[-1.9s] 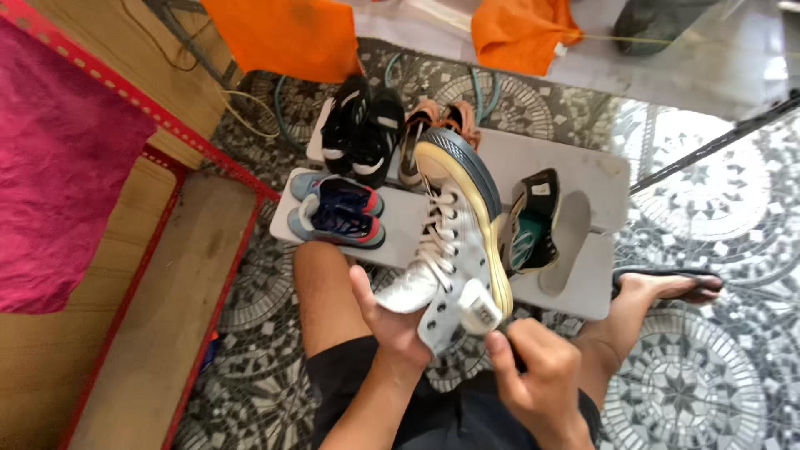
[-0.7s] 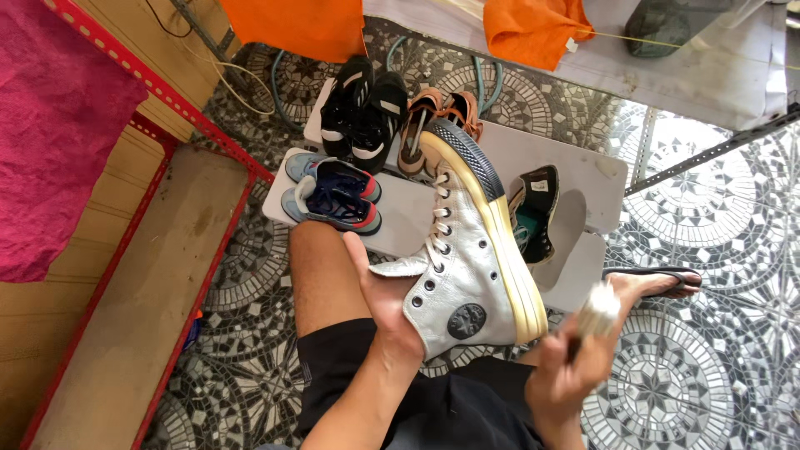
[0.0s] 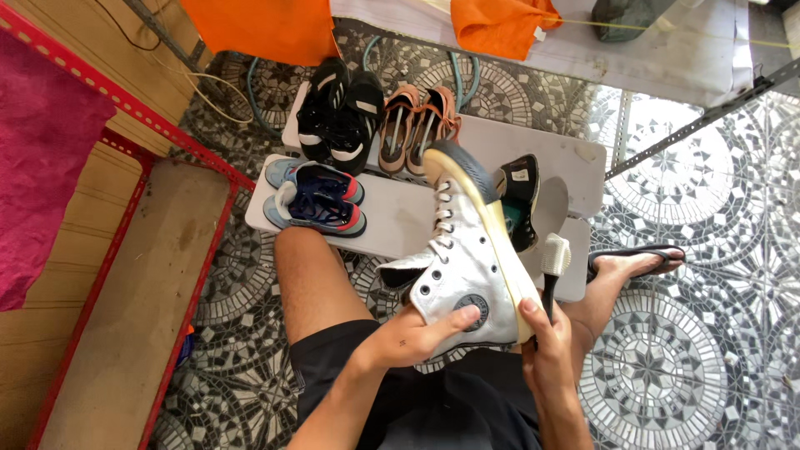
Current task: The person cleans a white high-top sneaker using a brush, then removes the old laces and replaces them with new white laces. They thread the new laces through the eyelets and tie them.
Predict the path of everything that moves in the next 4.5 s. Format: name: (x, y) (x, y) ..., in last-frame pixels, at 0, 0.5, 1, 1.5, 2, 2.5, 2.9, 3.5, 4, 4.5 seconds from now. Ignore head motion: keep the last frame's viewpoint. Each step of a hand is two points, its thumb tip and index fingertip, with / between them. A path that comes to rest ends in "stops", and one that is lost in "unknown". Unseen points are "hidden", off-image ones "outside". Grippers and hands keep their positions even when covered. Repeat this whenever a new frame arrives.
laced white high-top sneaker: (469, 256) (448, 282) (436, 266) (428, 269) (426, 273) (439, 280) (456, 292) (449, 268) (447, 279) (449, 280)
black-handled shoe brush: (551, 278) (546, 273) (496, 307) (486, 294) (493, 308) (447, 347) (470, 334) (461, 327) (479, 304) (516, 291)
left hand: (477, 317)/(493, 283) (451, 308)/(466, 299) (458, 301)/(472, 279) (435, 290)/(437, 258) (424, 290)/(424, 256) (386, 290)/(417, 262) (467, 360)/(468, 299) (452, 315)/(450, 293) (450, 326)/(443, 295) (439, 353)/(447, 283)
right hand: (526, 303)/(513, 289) (534, 297)/(533, 314) (491, 331)/(511, 358) (483, 311)/(499, 339) (489, 324)/(507, 357) (445, 364)/(469, 392) (476, 352)/(483, 384) (457, 347)/(494, 377) (472, 327)/(486, 347) (504, 320)/(515, 345)

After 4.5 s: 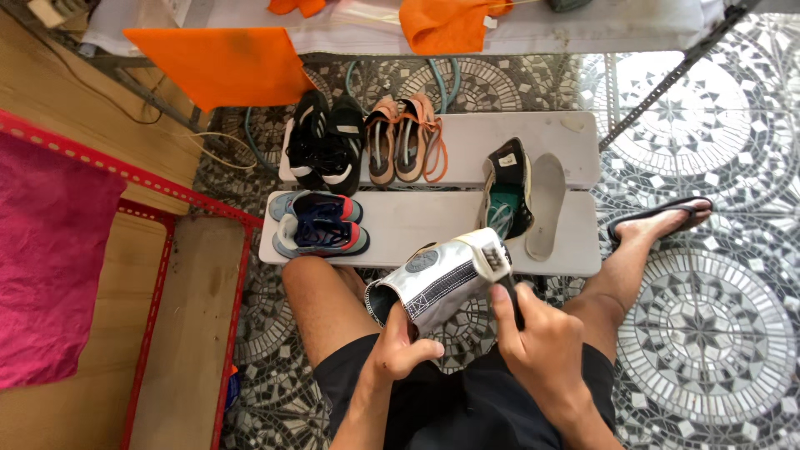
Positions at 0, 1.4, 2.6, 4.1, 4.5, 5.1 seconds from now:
laced white high-top sneaker: (438, 278) (435, 260) (414, 265) (428, 276) (419, 279) (416, 271)
black-handled shoe brush: (502, 275) (443, 327) (485, 302) (501, 244) (436, 263) (457, 297)
left hand: (440, 349)/(438, 281) (342, 314)/(410, 267) (344, 309)/(389, 257) (379, 271)/(424, 256) (388, 272)/(426, 258) (370, 269)/(406, 251)
right hand: (495, 305)/(512, 328) (448, 345)/(470, 358) (485, 321)/(495, 331) (495, 271)/(508, 288) (438, 285)/(462, 297) (458, 315)/(480, 327)

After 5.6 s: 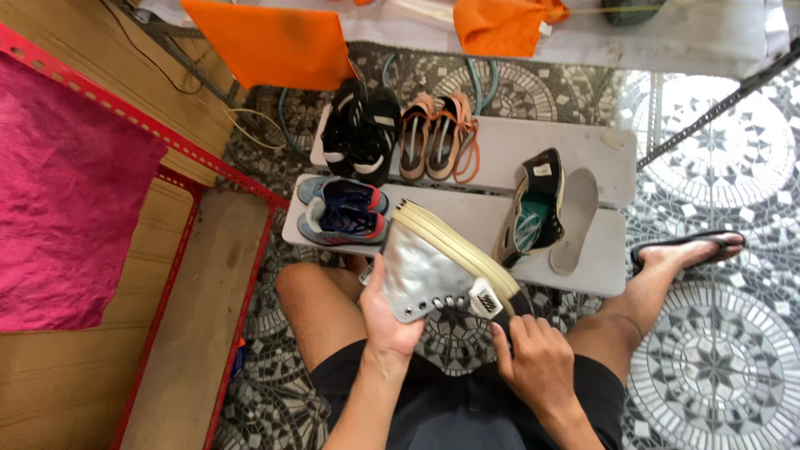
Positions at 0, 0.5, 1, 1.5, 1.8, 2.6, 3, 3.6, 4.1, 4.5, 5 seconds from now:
laced white high-top sneaker: (440, 265) (445, 265) (439, 267) (457, 259) (449, 254) (449, 261) (449, 276) (443, 272) (440, 267) (447, 246) (446, 223)
black-handled shoe brush: (498, 314) (494, 291) (511, 323) (472, 296) (468, 306) (435, 317) (492, 258) (493, 279) (584, 254) (597, 189) (586, 154)
left hand: (381, 263)/(412, 246) (386, 257)/(412, 248) (369, 270)/(395, 252) (388, 262)/(419, 244) (387, 260)/(419, 241) (381, 267)/(432, 250) (396, 266)/(449, 256) (385, 268)/(444, 256) (376, 260)/(430, 251) (391, 238)/(430, 231) (395, 217)/(427, 215)
right hand: (494, 333)/(516, 350) (487, 306)/(514, 320) (505, 336)/(526, 336) (463, 313)/(480, 327) (459, 328)/(478, 343) (440, 330)/(464, 339) (481, 279)/(505, 295) (481, 301)/(498, 313) (570, 273)/(568, 290) (592, 197)/(598, 212) (585, 167)/(595, 169)

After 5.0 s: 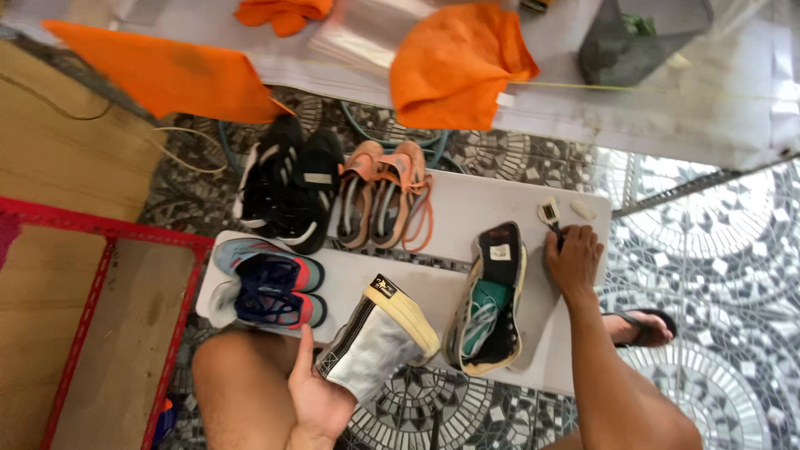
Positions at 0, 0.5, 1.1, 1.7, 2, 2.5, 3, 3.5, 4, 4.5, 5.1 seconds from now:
laced white high-top sneaker: (378, 337) (372, 324) (369, 299) (369, 318) (377, 312) (439, 320) (462, 216) (444, 207) stops
unlaced high-top sneaker with green footbed: (489, 301) (489, 301) (489, 301) (489, 301) (489, 301) (489, 301) (489, 301) (489, 301) (488, 300) (459, 326) (457, 326)
white shoelace: (479, 324) (479, 324) (479, 324) (479, 324) (479, 324) (479, 324) (479, 324) (479, 324) (479, 324) (449, 353) (449, 365)
left hand: (312, 334)/(355, 325) (391, 369)/(393, 338) (408, 377)/(388, 387) (345, 367)/(357, 342) (341, 312)/(350, 302) (343, 299)/(364, 302) (352, 297)/(369, 298) (359, 299)/(374, 304) (383, 325)/(391, 326) (430, 384)/(418, 363) (422, 390)/(409, 356)
right hand: (552, 240)/(564, 241) (563, 261)/(581, 257) (548, 330)/(558, 331) (385, 376)/(418, 350) (412, 374)/(407, 340) (449, 393)/(438, 392) (443, 267)/(444, 254) (436, 254)/(449, 247) (489, 340)/(498, 330) (464, 357)/(468, 342) (461, 380)/(454, 362)

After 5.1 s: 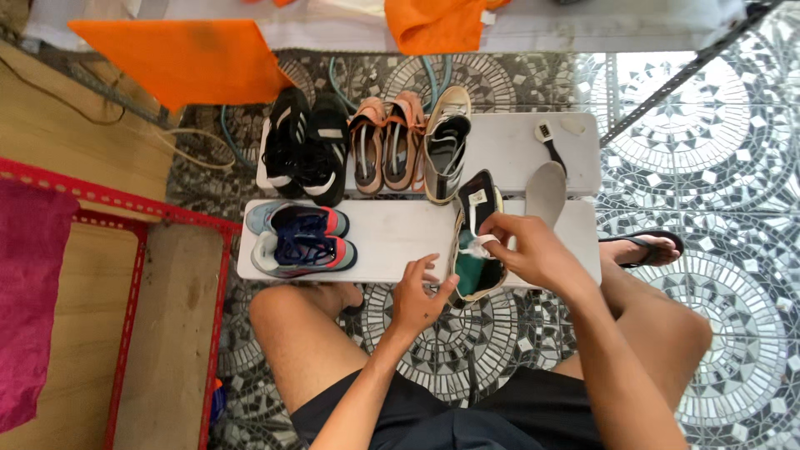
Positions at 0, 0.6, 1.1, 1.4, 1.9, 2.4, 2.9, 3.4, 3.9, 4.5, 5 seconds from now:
white shoelace: (476, 245) (510, 260) (498, 236) (501, 264) (505, 235) (495, 245) (536, 219) (522, 214) (546, 212) (539, 214) (540, 216)
left hand: (455, 281)/(439, 263) (454, 262)/(461, 284) (360, 236)/(368, 261) (298, 231)/(306, 259) (338, 209)/(352, 229) (484, 255)/(481, 278) (448, 226)/(440, 239) (474, 206)/(460, 205) (488, 206)/(478, 193) (461, 272)/(473, 266) (462, 284)/(470, 280)
right hand: (489, 252)/(480, 242) (549, 261)/(545, 240) (654, 226)/(646, 217) (734, 236)/(735, 243) (702, 249)/(695, 247) (486, 268)/(482, 277) (610, 199)/(605, 220) (512, 243)/(530, 223) (559, 216)/(562, 215) (537, 240)/(549, 240) (535, 244)/(547, 239)

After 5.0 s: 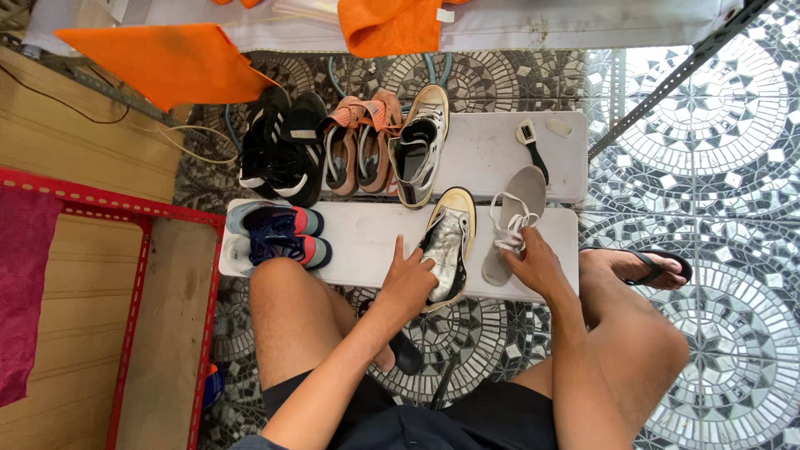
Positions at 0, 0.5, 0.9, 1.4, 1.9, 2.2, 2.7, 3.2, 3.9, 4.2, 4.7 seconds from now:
white shoelace: (511, 229) (514, 229) (516, 232) (518, 229) (513, 233) (509, 232) (492, 232) (472, 211) (439, 204) (416, 185) (391, 229)
left hand: (425, 297)/(434, 292) (466, 274)/(462, 253) (471, 264)/(457, 252) (473, 259)/(450, 270) (485, 238)/(480, 226) (481, 244)/(477, 242) (383, 199)/(386, 198) (286, 179)/(292, 174) (329, 205)/(335, 203) (274, 208)/(282, 206) (127, 240)/(134, 249)
right hand: (503, 259)/(518, 253) (510, 254)/(521, 244) (534, 233)/(528, 231) (537, 232)/(528, 225) (528, 238)/(520, 232) (524, 234)/(521, 233) (555, 235)/(552, 238) (603, 228)/(596, 233) (480, 215)/(481, 210) (517, 195)/(514, 202) (642, 195)/(631, 212)

